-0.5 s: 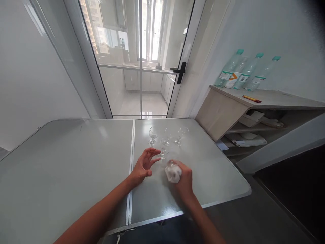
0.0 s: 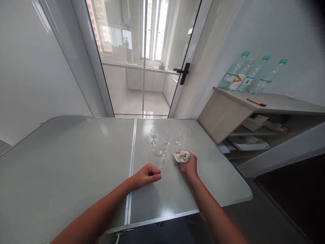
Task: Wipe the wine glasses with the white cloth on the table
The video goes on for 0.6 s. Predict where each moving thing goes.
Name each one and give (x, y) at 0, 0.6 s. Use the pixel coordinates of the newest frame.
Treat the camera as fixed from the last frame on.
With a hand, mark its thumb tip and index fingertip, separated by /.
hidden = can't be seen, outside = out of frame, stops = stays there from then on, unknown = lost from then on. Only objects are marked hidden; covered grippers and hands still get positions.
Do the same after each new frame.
white cloth: (182, 157) (161, 186)
left hand: (162, 176)/(150, 179) (151, 177)/(137, 173)
right hand: (178, 155)/(179, 157) (158, 182)/(164, 183)

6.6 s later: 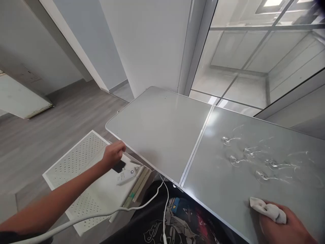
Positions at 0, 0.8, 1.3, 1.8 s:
white cloth: (268, 210) (261, 206) (263, 204) (244, 181)
left hand: (119, 150)/(123, 153) (126, 176)/(133, 169) unknown
right hand: (260, 206)/(263, 206) (263, 208)/(260, 202) (264, 207)/(261, 203) (249, 185)/(246, 172)

